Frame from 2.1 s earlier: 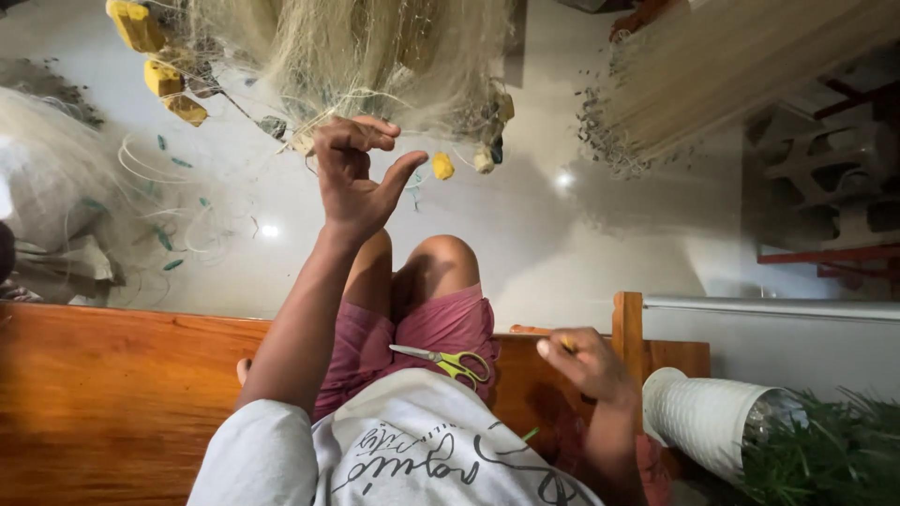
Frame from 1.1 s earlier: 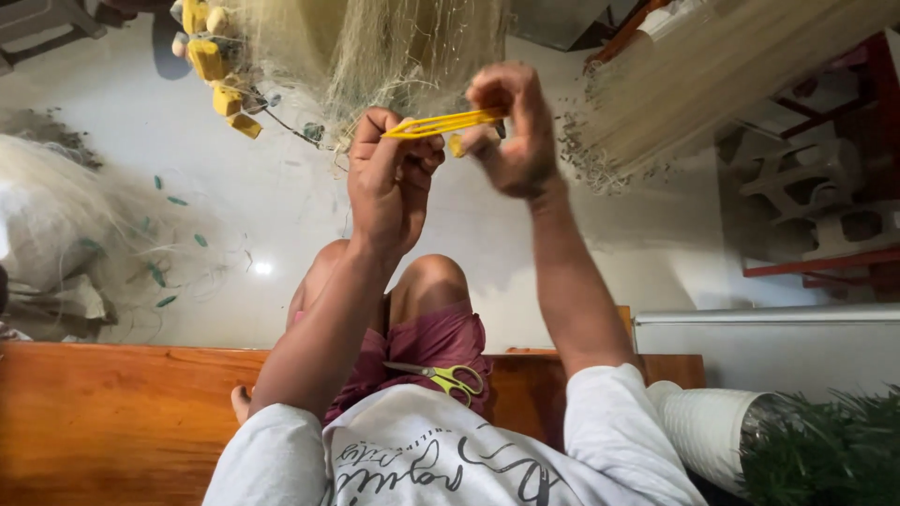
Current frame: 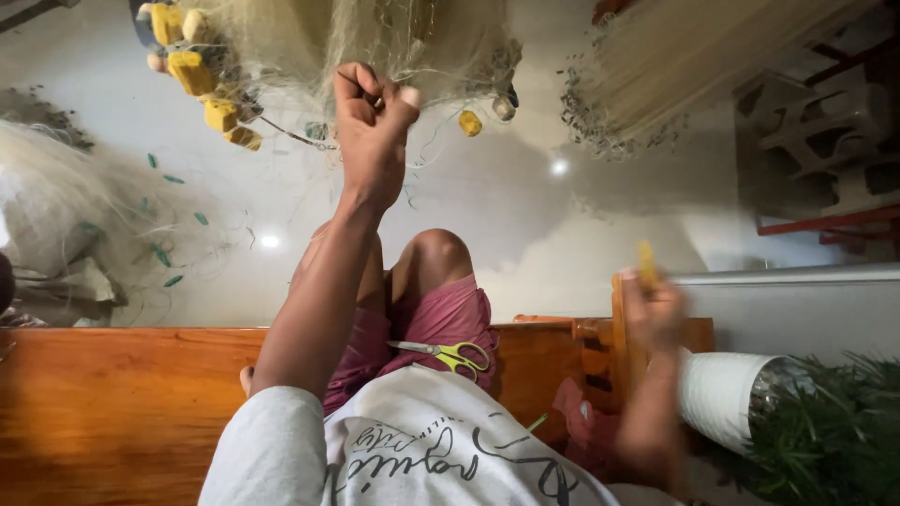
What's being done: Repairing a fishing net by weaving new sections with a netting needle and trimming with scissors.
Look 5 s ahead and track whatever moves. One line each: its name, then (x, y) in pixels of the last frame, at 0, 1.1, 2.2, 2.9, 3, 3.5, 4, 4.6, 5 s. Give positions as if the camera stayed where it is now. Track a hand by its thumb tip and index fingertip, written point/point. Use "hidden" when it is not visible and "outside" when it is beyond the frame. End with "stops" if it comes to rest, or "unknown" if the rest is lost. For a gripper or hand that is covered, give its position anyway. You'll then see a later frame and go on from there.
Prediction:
yellow netting needle: (647, 267) (498, 170) (831, 259) (526, 142) (604, 144) (764, 159) (619, 212) (491, 300) (463, 320)
pale fishing net with yellow floats: (352, 49) (355, 21) (343, 9) (324, 23) (326, 26) (340, 31) (361, 37) (387, 55) (374, 61)
left hand: (410, 93)/(375, 93) (364, 137)/(380, 142) (441, 125)/(379, 115) (423, 134)/(389, 126) (417, 126)/(391, 129) (383, 113)/(356, 123) (371, 122)/(348, 117) (385, 137)/(365, 126) (388, 154)/(368, 143)
right hand: (624, 273)/(623, 295) (513, 176)/(508, 182) (785, 279)/(781, 243) (536, 158)/(524, 122) (579, 169)/(566, 116) (708, 155)/(681, 157) (602, 211)/(607, 232) (482, 309)/(491, 321) (459, 332)/(471, 339)

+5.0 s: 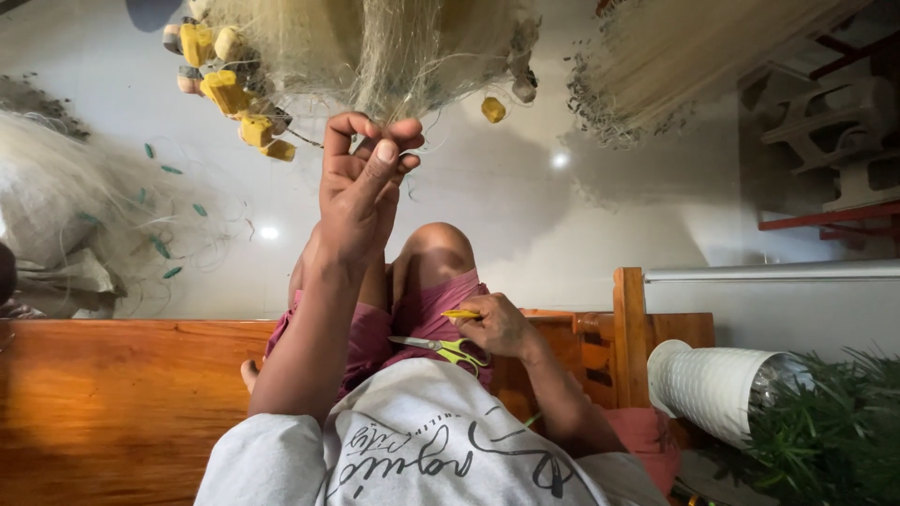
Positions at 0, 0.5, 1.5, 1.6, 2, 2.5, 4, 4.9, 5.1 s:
yellow netting needle: (463, 313) (527, 280) (448, 56) (438, 60) (415, 80) (771, 182) (508, 166) (446, 51) (438, 64)
pale fishing net with yellow floats: (373, 49) (354, 36) outside outside outside outside outside outside outside
left hand: (387, 145)/(366, 133) (356, 147)/(311, 136) (331, 66)/(334, 92) (337, 63)/(341, 88) (394, 70)/(391, 83) (392, 78)/(382, 77) (354, 110)/(367, 116) (361, 112)/(380, 122) (366, 116)/(380, 127)
right hand: (458, 325)/(470, 333) (503, 287)/(518, 307) (464, 41)/(469, 35) (446, 41)/(453, 41) (415, 109)/(431, 36) (737, 209)/(735, 216) (525, 177)/(515, 184) (472, 60)/(473, 66) (457, 68)/(458, 74)

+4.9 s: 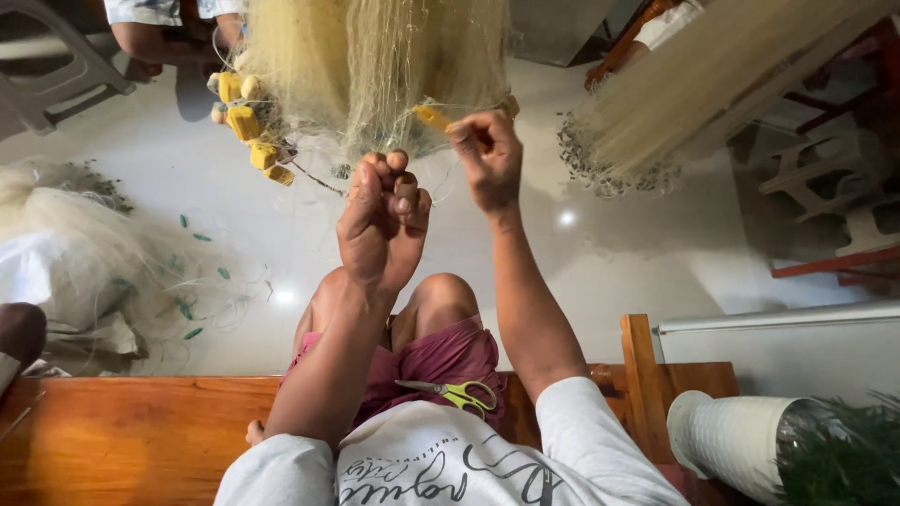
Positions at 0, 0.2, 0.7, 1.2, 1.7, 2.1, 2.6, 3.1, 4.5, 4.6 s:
yellow netting needle: (436, 119) (429, 129) (657, 149) (549, 244) (531, 181) (753, 232) (535, 265) (450, 331) (474, 152) (449, 144)
pale fishing net with yellow floats: (373, 77) (367, 80) (340, 86) (345, 97) (366, 89) (383, 87) (376, 105) (358, 137) (335, 101) (334, 93)
left hand: (366, 168)/(381, 175) (371, 171)/(382, 179) (393, 184)/(378, 179) (462, 181)/(392, 164) (425, 170)/(412, 171) (405, 153)/(388, 158) (388, 169)/(379, 167) (364, 199)/(364, 191) (354, 161)/(356, 177) (358, 157)/(358, 174)
right hand: (457, 126)/(459, 130) (444, 131)/(446, 137) (619, 167)/(586, 129) (564, 266)/(547, 255) (517, 196)/(511, 165) (687, 228)/(653, 218) (518, 277)/(515, 296) (437, 340)/(452, 365) (499, 146)/(497, 127) (470, 135)/(471, 122)

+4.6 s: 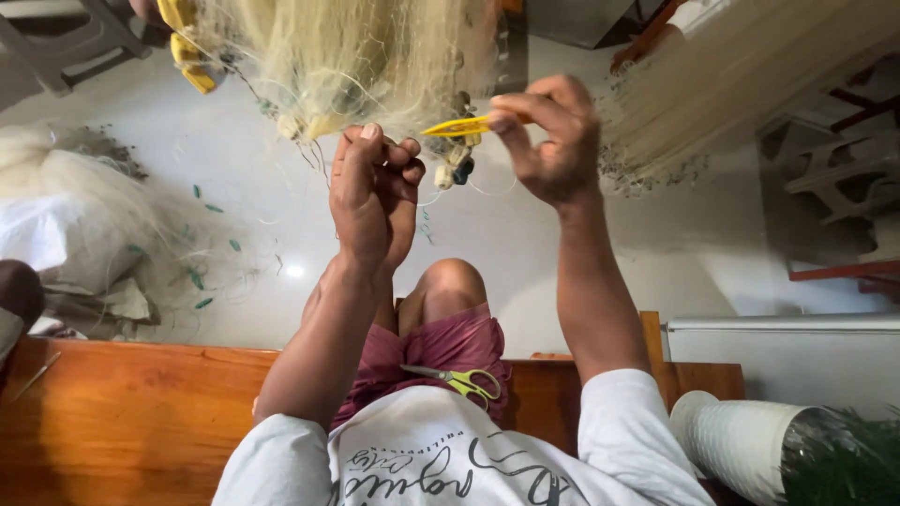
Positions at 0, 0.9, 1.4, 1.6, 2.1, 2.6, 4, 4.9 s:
yellow netting needle: (471, 125) (797, 201) (503, 293) (485, 282) (518, 147) outside (564, 65) (512, 92)
pale fishing net with yellow floats: (352, 63) (375, 60) (381, 67) (378, 68) (365, 56) (373, 43) (363, 70) (370, 60)
left hand: (374, 135)/(373, 153) (402, 119)/(397, 127) (430, 131)/(392, 135) (422, 128)/(410, 117) (295, 123)/(307, 125) (334, 136)/(343, 142) (472, 140)/(409, 136) (395, 124)/(340, 131)
right hand: (494, 117)/(496, 103) (743, 233)/(732, 216) (498, 300)/(498, 316) (475, 298)/(480, 315) (495, 164)/(479, 155) outside (519, 85)/(480, 90) (442, 121)/(438, 126)

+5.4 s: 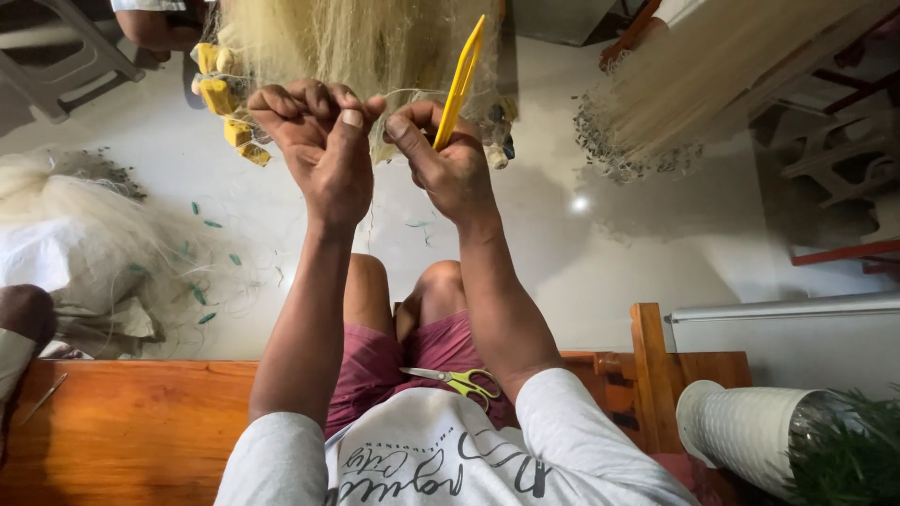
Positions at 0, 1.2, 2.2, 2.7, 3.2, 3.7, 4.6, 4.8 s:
yellow netting needle: (458, 84) (495, 130) (535, 194) (498, 184) (422, 105) (581, 93) (494, 166) (557, 153)
pale fishing net with yellow floats: (359, 53) (325, 66) (333, 66) (352, 63) (342, 66) (317, 79) (341, 79) (355, 80)
left hand: (353, 107)/(300, 118) (390, 134)/(349, 122) (403, 129)/(375, 128) (326, 141)/(333, 139) (342, 152)/(352, 147) (399, 152)/(381, 150) (433, 157)/(408, 153) (428, 145)/(408, 152)
right hand: (393, 122)/(389, 138) (431, 142)/(429, 153) (547, 209)/(506, 200) (508, 210)/(494, 204) (443, 124)/(425, 115) (516, 117)/(528, 102) (504, 178)/(503, 145) (539, 161)/(512, 152)

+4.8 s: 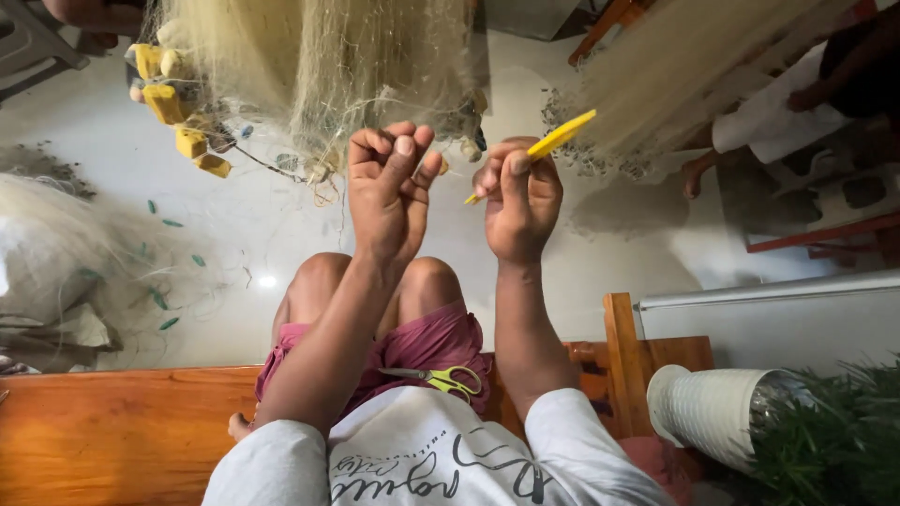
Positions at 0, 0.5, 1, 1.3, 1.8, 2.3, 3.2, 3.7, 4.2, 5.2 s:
yellow netting needle: (537, 150) (569, 188) (534, 247) (689, 211) (676, 217) (592, 224) (486, 128) (404, 132) (788, 192) (529, 292)
pale fishing net with yellow floats: (326, 73) (347, 72) (339, 86) (326, 94) (294, 108) (293, 106) (321, 80) (316, 62) (298, 62) (318, 71)
left hand: (406, 142)/(384, 149) (378, 141)/(359, 145) (375, 157)/(366, 151) (366, 159)/(358, 154) (363, 174)/(352, 168) (364, 183)/(345, 178) (346, 131)/(354, 152) (367, 123)/(372, 143) (359, 116)/(351, 126) (371, 132)/(377, 127)
right hand: (520, 159)/(492, 149) (550, 198)/(551, 196) (521, 251)/(517, 278) (653, 206)/(625, 232) (652, 209)/(625, 236) (578, 218)/(563, 247) (511, 121)/(502, 106) (417, 154)/(427, 96) (742, 207)/(730, 170) (504, 288)/(489, 283)

